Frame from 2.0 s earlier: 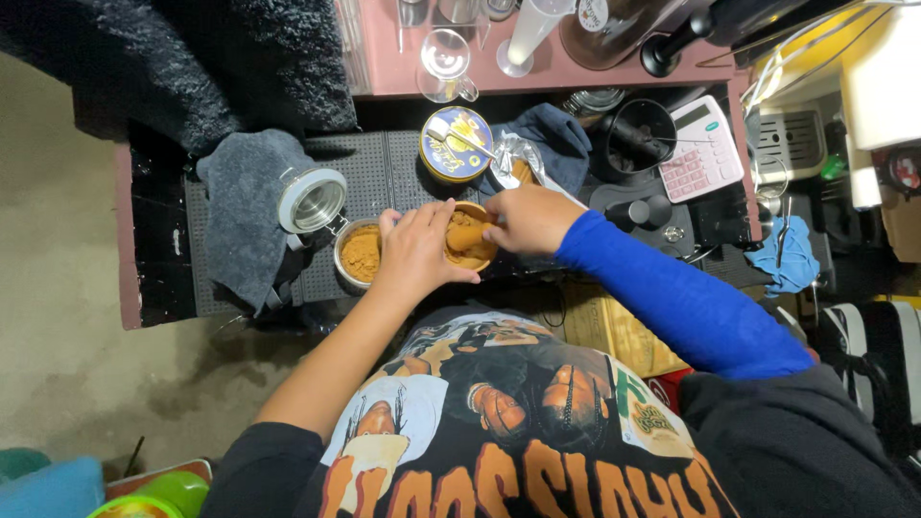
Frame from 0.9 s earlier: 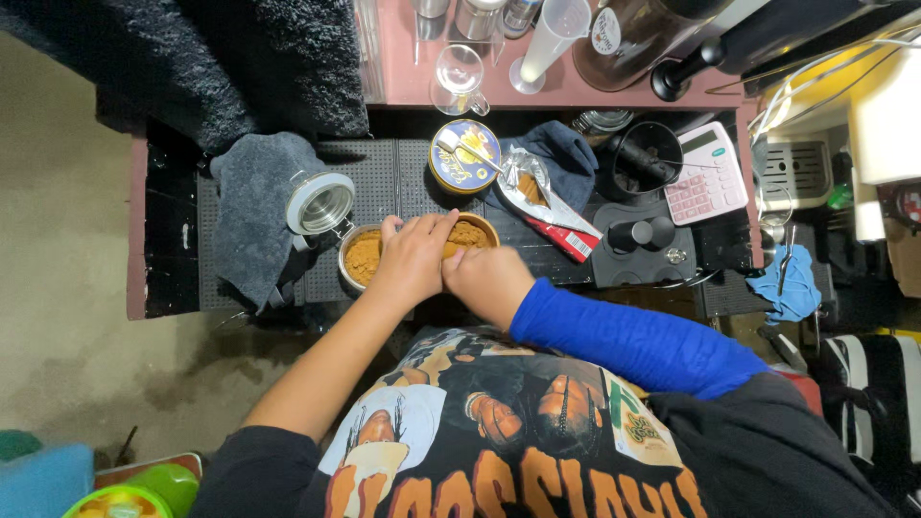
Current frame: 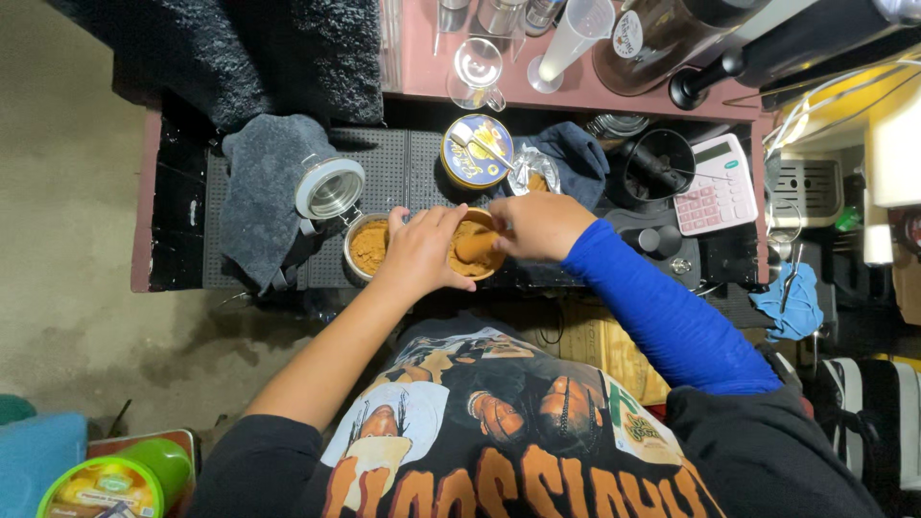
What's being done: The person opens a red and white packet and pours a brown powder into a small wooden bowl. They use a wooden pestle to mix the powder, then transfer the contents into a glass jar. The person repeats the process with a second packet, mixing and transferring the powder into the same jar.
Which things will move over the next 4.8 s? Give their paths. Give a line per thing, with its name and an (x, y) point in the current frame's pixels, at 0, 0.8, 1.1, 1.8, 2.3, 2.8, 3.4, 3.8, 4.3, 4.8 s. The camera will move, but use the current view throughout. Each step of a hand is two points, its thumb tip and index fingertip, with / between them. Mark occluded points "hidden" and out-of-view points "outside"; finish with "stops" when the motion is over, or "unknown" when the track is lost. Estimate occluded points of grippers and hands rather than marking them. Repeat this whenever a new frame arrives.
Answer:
left hand: (471, 292)/(464, 205) (472, 291)/(464, 208) (471, 290)/(465, 205) (471, 287)/(460, 205) (469, 287)/(460, 205) (470, 285)/(461, 202) (472, 288)/(463, 205) (471, 291)/(464, 209) (470, 292)/(462, 208) (469, 268)/(469, 207)
right hand: (497, 249)/(500, 230) (484, 244)/(478, 226) (491, 245)/(495, 230) (486, 240)/(484, 226) (485, 253)/(490, 240) (491, 239)/(498, 222) (494, 242)/(495, 233) (495, 261)/(499, 255) (491, 251)/(498, 240) (465, 265)/(469, 263)

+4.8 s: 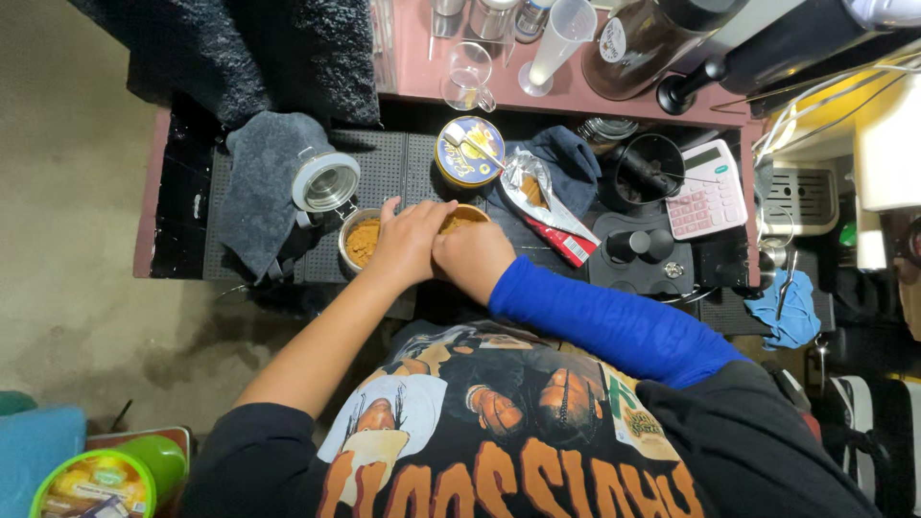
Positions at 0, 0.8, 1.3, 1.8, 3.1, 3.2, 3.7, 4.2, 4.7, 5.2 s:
left hand: (457, 260)/(456, 200) (453, 284)/(446, 203) stops
right hand: (453, 257)/(457, 255) (487, 234)/(493, 226) (461, 243)/(475, 233) (475, 239)/(485, 227) (467, 241)/(480, 231) (464, 242)/(476, 229) (479, 235)/(488, 224) (460, 235)/(462, 220) (471, 233)/(479, 221) (471, 239)/(481, 229)

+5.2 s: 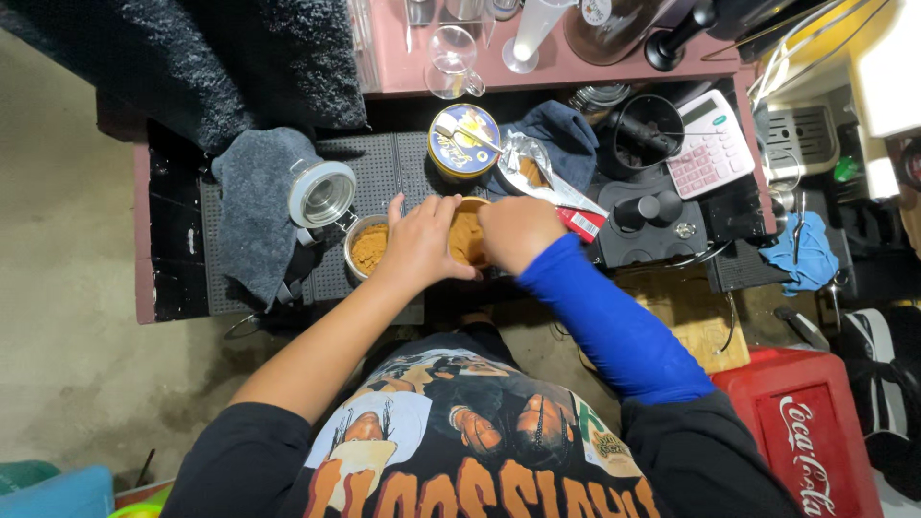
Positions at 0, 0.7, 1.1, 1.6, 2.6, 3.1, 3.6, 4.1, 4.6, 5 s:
wooden pestle: (482, 237) (479, 233) (476, 235) (488, 242) (475, 237) (485, 243) (470, 241) (517, 228) (595, 231) (533, 235)
small wooden mortar bowl: (469, 235) (471, 235) (473, 242) (475, 239) (468, 236) (467, 239) (463, 241) (465, 242) (504, 253) (472, 240)
left hand: (474, 279)/(456, 198) (478, 281)/(463, 202) (483, 284)/(465, 205) (482, 283)/(463, 202) (474, 284)/(456, 199) (476, 285)/(454, 201) (472, 285)/(450, 202) (481, 282)/(449, 204) (507, 300)/(490, 213) (477, 280)/(461, 199)
right hand: (488, 237)/(497, 226) (490, 233)/(496, 223) (482, 227)/(480, 219) (498, 240)/(507, 230) (485, 235)/(494, 230) (492, 241)/(491, 226) (482, 239)/(482, 231) (528, 240)/(534, 222) (615, 242)/(612, 225) (551, 249)/(550, 235)

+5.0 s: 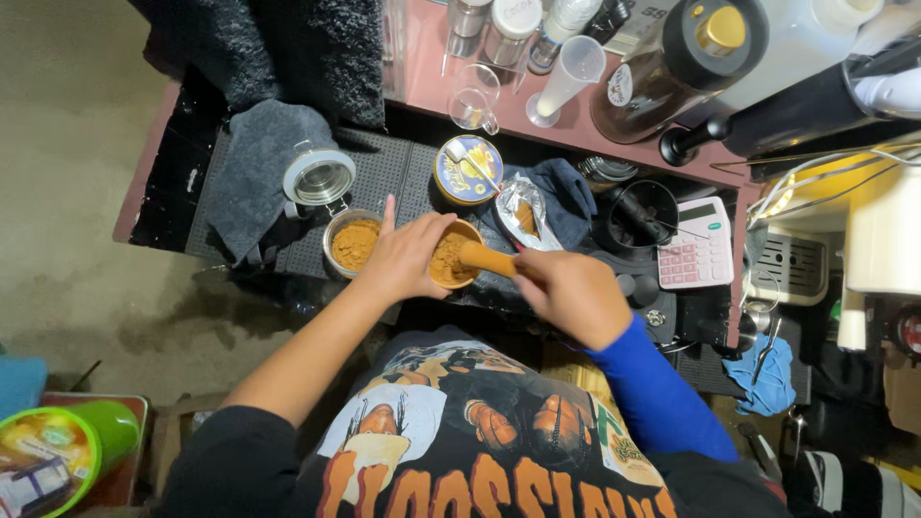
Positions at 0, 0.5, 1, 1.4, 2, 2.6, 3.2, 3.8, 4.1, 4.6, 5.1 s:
wooden pestle: (504, 265) (475, 261) (452, 257) (453, 257) (454, 257) (451, 260) (452, 247) (449, 254) (463, 265) (532, 296) (556, 280)
left hand: (447, 294)/(452, 213) (438, 260)/(451, 208) (432, 297)/(442, 212) (438, 262)/(444, 208) (430, 295)/(440, 211) (432, 295)/(442, 211) (430, 300)/(440, 215) (432, 297)/(439, 213) (433, 298)/(442, 213) (446, 296)/(447, 204) (439, 316)/(449, 217)
right hand: (517, 283)/(520, 269) (443, 282)/(446, 278) (461, 258)/(471, 245) (433, 276)/(440, 270) (458, 256)/(469, 251) (451, 263)/(465, 256) (458, 254)/(465, 242) (457, 265)/(464, 253) (464, 273)/(487, 266) (541, 319)/(544, 310) (517, 292)/(525, 299)

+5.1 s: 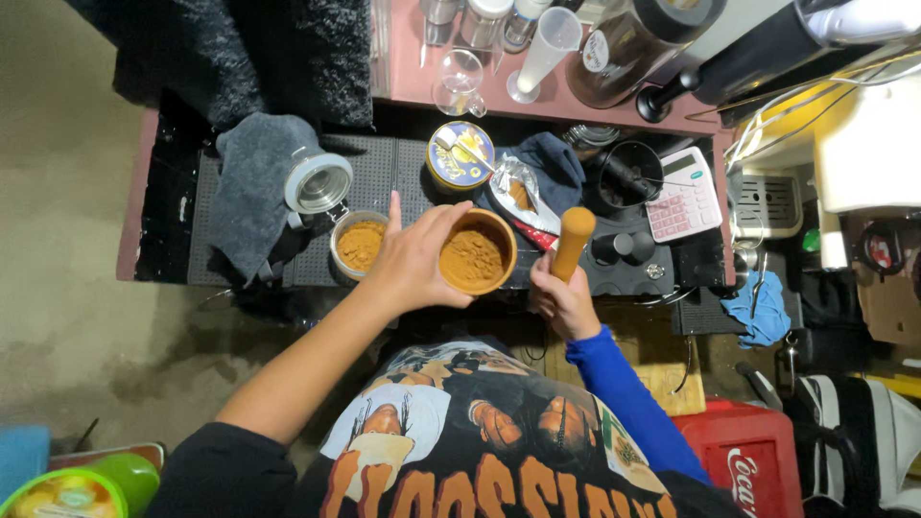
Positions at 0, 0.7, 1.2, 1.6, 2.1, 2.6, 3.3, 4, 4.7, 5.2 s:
wooden pestle: (568, 250) (484, 200) (445, 166) (414, 160) (412, 160) (490, 172) (606, 221) (607, 225) (636, 206) (587, 210)
small wooden mortar bowl: (476, 253) (437, 224) (419, 216) (402, 217) (404, 219) (450, 217) (480, 226) (453, 223) stops
red and white foil packet: (527, 207) (527, 207) (527, 207) (527, 207) (527, 207) (527, 207) (527, 207) (570, 199) (603, 194) (535, 213)
left hand: (467, 300)/(466, 202) (391, 286)/(313, 223) (408, 269)/(343, 196) (407, 267)/(340, 195) (403, 266)/(340, 194) (390, 292)/(328, 217) (492, 269)/(475, 180) (562, 223)/(555, 209) (579, 228)/(561, 223) (499, 234)/(495, 238)
right hand: (534, 267)/(540, 274) (464, 226)/(445, 211) (420, 210)/(421, 183) (397, 210)/(404, 176) (397, 212)/(401, 176) (473, 215)/(466, 190) (573, 239)/(581, 222) (570, 254)/(595, 230) (587, 223)/(594, 209) (535, 234)/(541, 218)

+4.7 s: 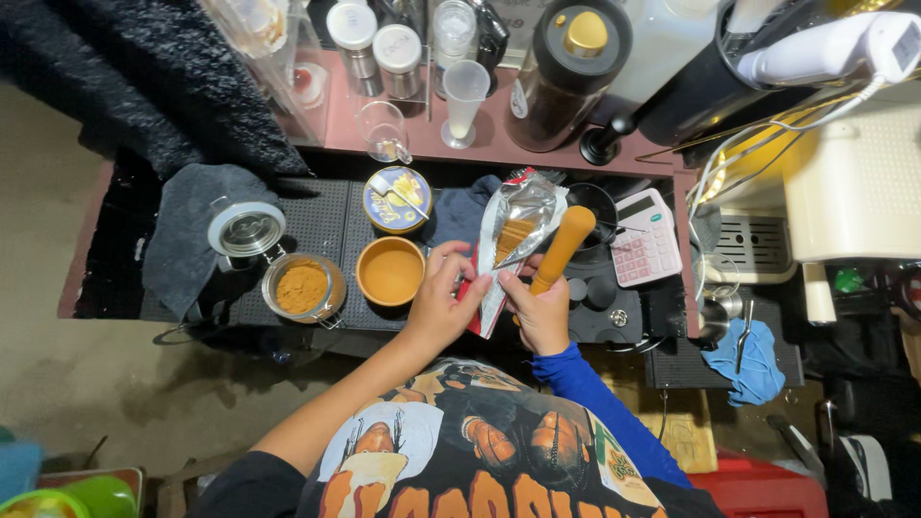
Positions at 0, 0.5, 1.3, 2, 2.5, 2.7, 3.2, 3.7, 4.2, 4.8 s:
wooden pestle: (558, 256) (504, 262) (457, 268) (399, 220) (401, 220) (404, 228) (455, 235) (457, 255) (476, 256) (511, 227)
red and white foil packet: (507, 248) (447, 266) (353, 305) (335, 282) (362, 241) (368, 244) (333, 245) (363, 259) (371, 260) (388, 270)
left hand: (485, 282)/(469, 277) (418, 286)/(416, 289) (324, 294)/(368, 297) (359, 255)/(346, 274) (353, 255)/(343, 245) (350, 260)/(337, 254) (323, 267)/(307, 262) (347, 285)/(335, 264) (352, 283)/(340, 269) (363, 287)/(372, 281)
right hand: (505, 274)/(517, 259) (450, 287)/(460, 269) (416, 293)/(429, 275) (389, 246)/(394, 231) (397, 247)/(392, 225) (399, 252)/(393, 229) (435, 257)/(440, 243) (445, 277)/(448, 261) (463, 276)/(465, 264) (496, 256)/(497, 241)

